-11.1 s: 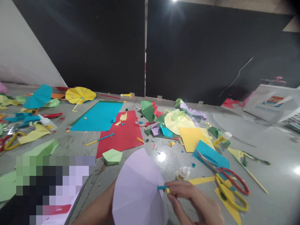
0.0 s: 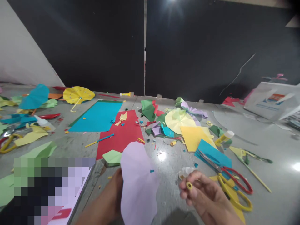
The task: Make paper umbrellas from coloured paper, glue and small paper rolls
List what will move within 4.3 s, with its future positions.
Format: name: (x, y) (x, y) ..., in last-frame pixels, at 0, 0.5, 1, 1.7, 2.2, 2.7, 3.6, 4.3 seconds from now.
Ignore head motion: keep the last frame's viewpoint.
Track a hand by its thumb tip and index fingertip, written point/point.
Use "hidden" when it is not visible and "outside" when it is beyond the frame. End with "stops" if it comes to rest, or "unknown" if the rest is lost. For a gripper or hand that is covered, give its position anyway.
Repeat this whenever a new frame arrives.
lilac paper umbrella: (139, 182) (138, 174) stops
small yellow paper roll: (189, 186) (189, 203) (172, 210) outside outside outside outside outside
white glue bottle with yellow label: (185, 173) (185, 173) (185, 173) (239, 206) (229, 222) (210, 220) (205, 218) (223, 216)
right hand: (187, 185)/(187, 186) (189, 207)/(186, 204) (199, 187)/(200, 181) (230, 205)/(231, 190) (239, 199)/(215, 192) (223, 201)/(209, 198) (208, 193)/(206, 194) (227, 187)/(212, 183)

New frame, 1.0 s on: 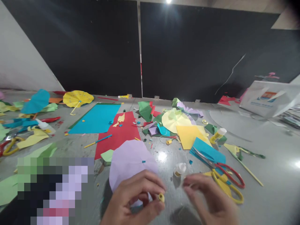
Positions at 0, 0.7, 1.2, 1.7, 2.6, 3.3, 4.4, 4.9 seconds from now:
small yellow paper roll: (161, 198) (175, 216) outside (165, 218) (166, 224) (166, 224) (169, 224) (168, 218)
white glue bottle with yellow label: (180, 171) (223, 194) (208, 204) (194, 205) (191, 204) (205, 201) (199, 175) (190, 183)
left hand: (164, 208)/(167, 203) (174, 221)/(175, 222) outside (164, 224)/(168, 223) outside outside outside outside/(171, 222)
right hand: (190, 180)/(192, 175) (216, 195)/(218, 181) (216, 184)/(201, 182) (205, 188)/(196, 188) (194, 182)/(194, 185) (209, 176)/(199, 175) (185, 199)/(194, 187) (173, 191)/(183, 198)

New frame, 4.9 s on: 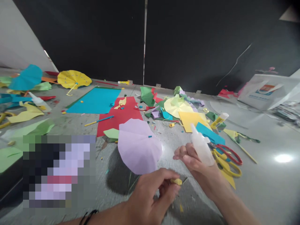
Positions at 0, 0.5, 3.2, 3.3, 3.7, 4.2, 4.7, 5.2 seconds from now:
small yellow paper roll: (177, 181) (173, 179) (175, 175) (174, 174) (172, 172) (177, 179) stops
white glue bottle with yellow label: (202, 148) (196, 154) hidden (235, 126) (215, 157) (203, 158) (199, 161) (197, 161)
left hand: (176, 187)/(181, 183) (175, 184)/(178, 184) (175, 180)/(177, 179) (174, 177)/(175, 176) (173, 175)/(175, 175) (179, 182)/(178, 184) stops
right hand: (184, 157)/(192, 164) (176, 176)/(189, 176) unknown

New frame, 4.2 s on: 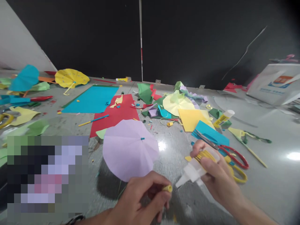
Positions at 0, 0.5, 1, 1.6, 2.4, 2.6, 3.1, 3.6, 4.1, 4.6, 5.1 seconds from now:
white glue bottle with yellow label: (199, 166) (194, 168) (193, 168) (192, 169) (192, 148) (190, 146) (201, 148) (198, 171) (197, 169) (195, 166) (195, 166)
right hand: (199, 156)/(195, 157) (194, 157)/(189, 162) (192, 156)/(189, 157) (191, 155)/(191, 159) (182, 150)/(186, 148) (181, 147)/(182, 147) (196, 144)/(191, 145) (200, 168)/(189, 166) (198, 162)/(187, 162) (197, 157)/(185, 159) (195, 160)/(184, 161)

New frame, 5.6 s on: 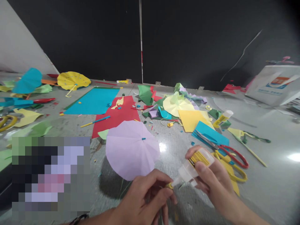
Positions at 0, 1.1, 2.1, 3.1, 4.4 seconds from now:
small yellow paper roll: (170, 186) (170, 187) (168, 176) (166, 215) (171, 189)
white glue bottle with yellow label: (195, 166) (203, 161) (196, 156) (182, 145) (211, 175)
left hand: (173, 191)/(173, 190) (168, 190)/(172, 189) (158, 182)/(174, 180) (152, 218)/(166, 222) (172, 188)/(170, 190)
right hand: (195, 159)/(186, 162) (209, 150)/(196, 152) (208, 151)/(194, 149) (189, 145)/(185, 144) (213, 179)/(200, 169)

